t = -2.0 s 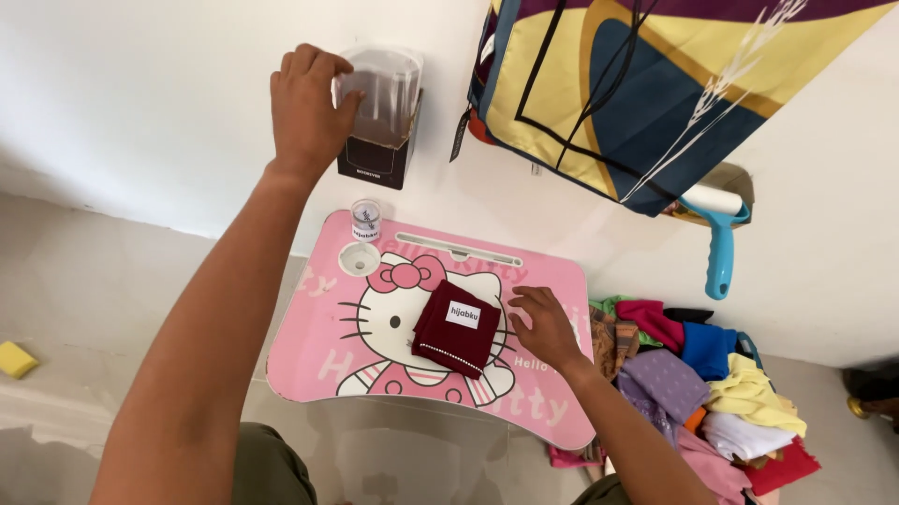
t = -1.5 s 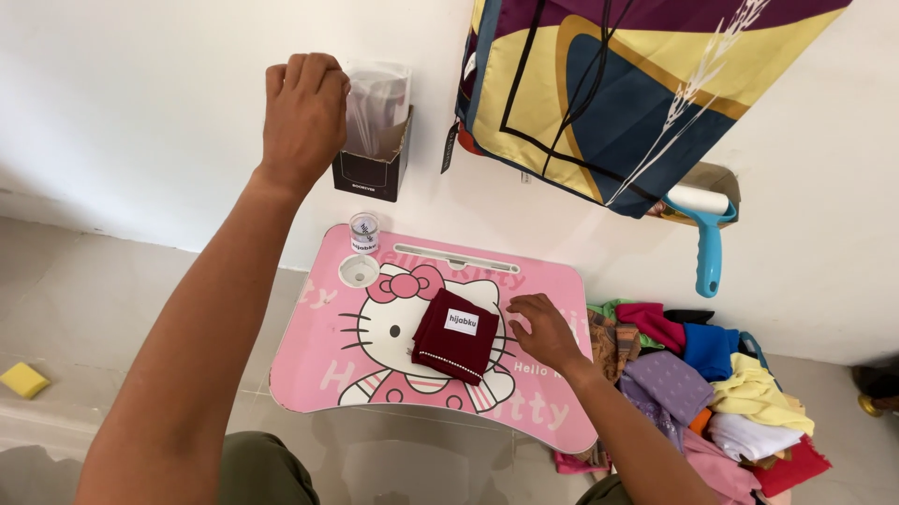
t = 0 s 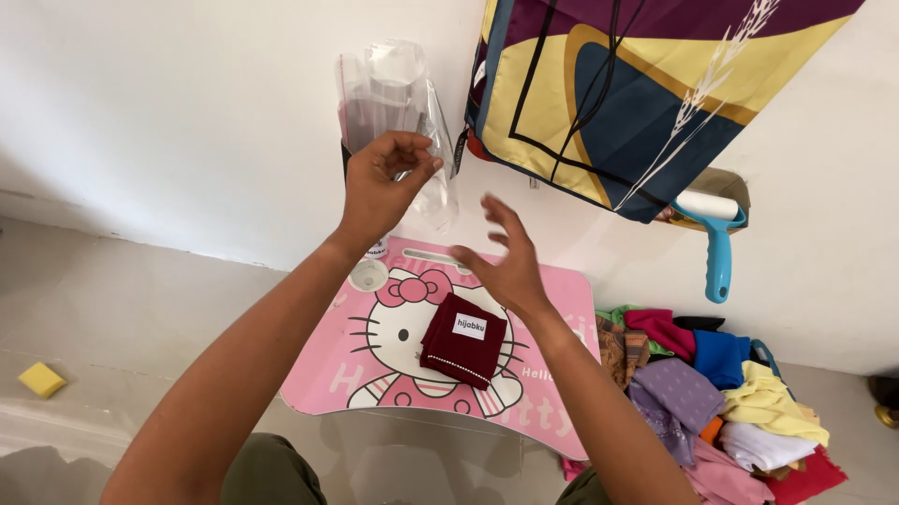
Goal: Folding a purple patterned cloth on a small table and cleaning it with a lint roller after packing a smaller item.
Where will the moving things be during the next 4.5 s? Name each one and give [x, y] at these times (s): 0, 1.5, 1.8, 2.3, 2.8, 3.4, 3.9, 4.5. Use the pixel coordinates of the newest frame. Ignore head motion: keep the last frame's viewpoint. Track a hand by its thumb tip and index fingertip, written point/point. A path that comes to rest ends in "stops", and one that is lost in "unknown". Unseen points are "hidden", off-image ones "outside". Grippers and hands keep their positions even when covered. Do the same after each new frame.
folded maroon cloth with white label: [464, 339] [464, 339] [464, 339] [464, 342] [466, 348] [480, 354] [480, 363] [480, 370]
clear plastic bag: [416, 137] [460, 311] [415, 319] [373, 326] [358, 334] stops
left hand: [441, 165]/[429, 145] [455, 283]/[420, 285] [390, 306]/[372, 291] [377, 327]/[324, 298] [452, 354]/[439, 344] [454, 355]/[445, 341] [458, 363]/[469, 327] [468, 367]/[462, 359]
right hand: [450, 251]/[488, 199] [510, 314]/[512, 322] [488, 328]/[494, 320] [466, 329]/[474, 303] [471, 334]/[488, 323] [455, 412]/[468, 352] [469, 425]/[470, 372] [475, 429]/[474, 387]

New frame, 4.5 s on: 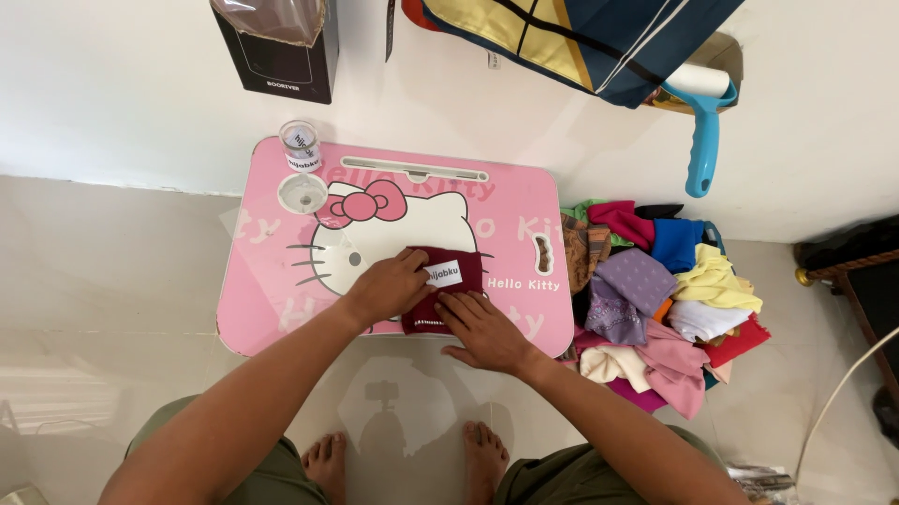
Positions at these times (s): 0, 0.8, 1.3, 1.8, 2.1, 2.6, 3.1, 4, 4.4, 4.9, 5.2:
folded maroon cloth with white label: [442, 289] [444, 295] [432, 289] [436, 288] [442, 296] [446, 307] [440, 303] [447, 299] stops
left hand: [429, 286]/[422, 278] [428, 294]/[430, 285] [417, 336]/[419, 294] [419, 310]/[412, 297] [405, 315]/[428, 288] [404, 337]/[432, 293] [419, 339]/[429, 298] [433, 336]/[431, 293] [434, 319]/[433, 288] [433, 297]/[431, 269] [430, 300]/[430, 267]
right hand: [440, 347]/[436, 306] [443, 324]/[437, 308] [446, 295]/[441, 286] [451, 291]/[444, 278] [446, 358]/[439, 291] [459, 328]/[444, 313] [465, 318]/[444, 293] [459, 300]/[446, 284] [462, 296]/[454, 281] [450, 307]/[448, 267] [450, 330]/[446, 265]

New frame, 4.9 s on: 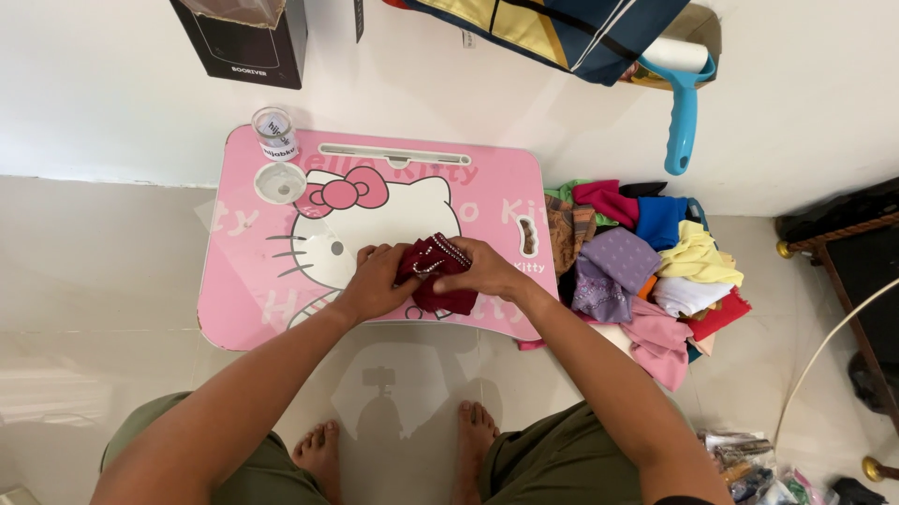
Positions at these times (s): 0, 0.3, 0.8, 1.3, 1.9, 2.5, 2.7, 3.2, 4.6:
folded maroon cloth with white label: [438, 274] [434, 278] [430, 278] [429, 282] [427, 275] [424, 256] [419, 248] [428, 241] [426, 280]
left hand: [418, 282]/[414, 253] [415, 285]/[414, 251] [414, 316]/[419, 339] [410, 300]/[405, 296] [413, 299]/[401, 288] [438, 247]/[424, 236] [422, 231]/[416, 225] [425, 219]/[433, 211] [432, 204]/[454, 242]
right hand: [434, 291]/[432, 251] [436, 313]/[430, 249] [440, 305]/[433, 270] [438, 312]/[432, 271] [435, 297]/[432, 273] [430, 285]/[430, 245] [428, 283]/[433, 252] [440, 269]/[436, 207] [464, 262]/[435, 246]

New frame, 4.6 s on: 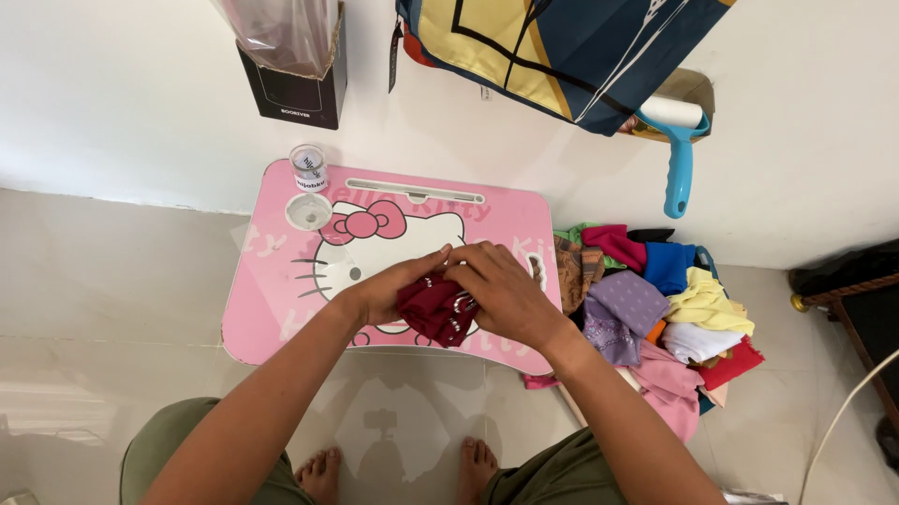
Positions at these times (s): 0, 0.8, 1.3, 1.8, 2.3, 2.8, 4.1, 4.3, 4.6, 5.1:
folded maroon cloth with white label: [438, 307] [465, 278] [461, 265] [489, 255] [491, 248] [472, 271] [461, 274] [435, 263] [455, 244] [448, 248]
clear plastic bag: [303, 278] [303, 278] [303, 278] [307, 281] [222, 227] [335, 200] [402, 191] [398, 191] [418, 193] [405, 195]
left hand: [448, 239]/[466, 275] [466, 288]/[466, 284] [475, 287]/[458, 282] [380, 288]/[343, 256] [259, 240]/[247, 246] [368, 199]/[353, 203] [443, 252]/[446, 242] [419, 232]/[421, 235] [448, 249]/[451, 230] [430, 237]/[443, 233]
right hand: [474, 292]/[448, 276] [488, 293]/[506, 185] [448, 263]/[473, 225] [492, 240]/[498, 213] [499, 232]/[517, 191] [479, 261]/[482, 209] [466, 257]/[470, 245] [430, 292]/[439, 233] [464, 258]/[473, 217] [457, 262]/[467, 220]

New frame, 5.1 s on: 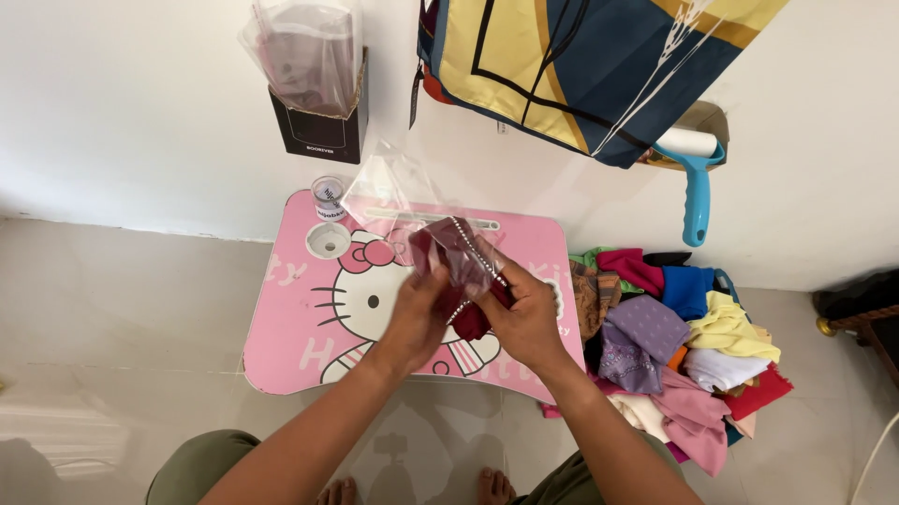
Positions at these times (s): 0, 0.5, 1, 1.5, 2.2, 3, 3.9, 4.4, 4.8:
folded maroon cloth with white label: [461, 274] [438, 258] [426, 255] [427, 253] [423, 265] [427, 252] [405, 266] [406, 274] [412, 271]
clear plastic bag: [419, 224] [418, 221] [433, 244] [433, 248] [422, 253] [431, 256] [415, 279] stops
left hand: [443, 264]/[455, 258] [438, 244]/[442, 252] [357, 229]/[421, 213] [342, 222]/[423, 211] [359, 214]/[426, 219] [373, 219]/[425, 216] [327, 239]/[378, 225] [332, 244]/[398, 233] [340, 237]/[394, 231]
right hand: [470, 288]/[479, 246] [453, 296]/[469, 241] [454, 289]/[445, 254] [456, 282]/[461, 233] [432, 328]/[436, 253] [451, 283]/[448, 250] [421, 339]/[429, 274] [434, 320]/[422, 299] [440, 334]/[426, 304]

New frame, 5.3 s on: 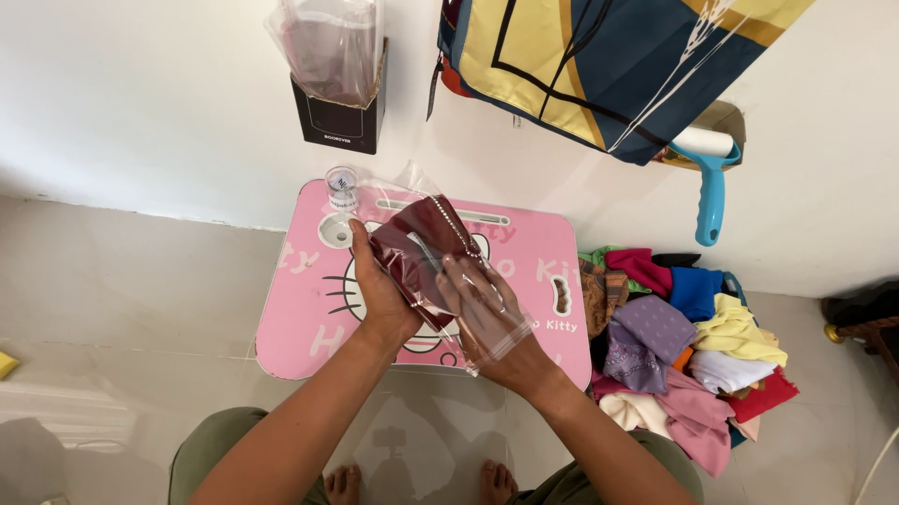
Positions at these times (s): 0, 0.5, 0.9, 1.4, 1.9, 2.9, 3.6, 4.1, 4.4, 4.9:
folded maroon cloth with white label: [427, 258] [438, 259] [440, 258] [454, 248] [460, 256] [436, 260] [441, 269] stops
clear plastic bag: [441, 271] [449, 266] [452, 268] [462, 272] [467, 277] [460, 283] [460, 294] [460, 301] [465, 305] [463, 297]
left hand: [350, 224]/[402, 224] [356, 226]/[420, 218] [361, 222]/[428, 209] [394, 219]/[450, 215] [397, 229]/[457, 214] [339, 207]/[388, 226] [367, 225]/[448, 193] [383, 237]/[436, 220] [393, 245]/[445, 236] [380, 221]/[442, 225]
right hand: [464, 310]/[436, 271] [462, 317]/[461, 260] [463, 305]/[438, 260] [458, 284]/[434, 252] [457, 296]/[443, 244] [434, 348]/[451, 251] [416, 320]/[445, 262] [418, 320]/[431, 263] [419, 317]/[423, 261] [441, 324]/[434, 265]

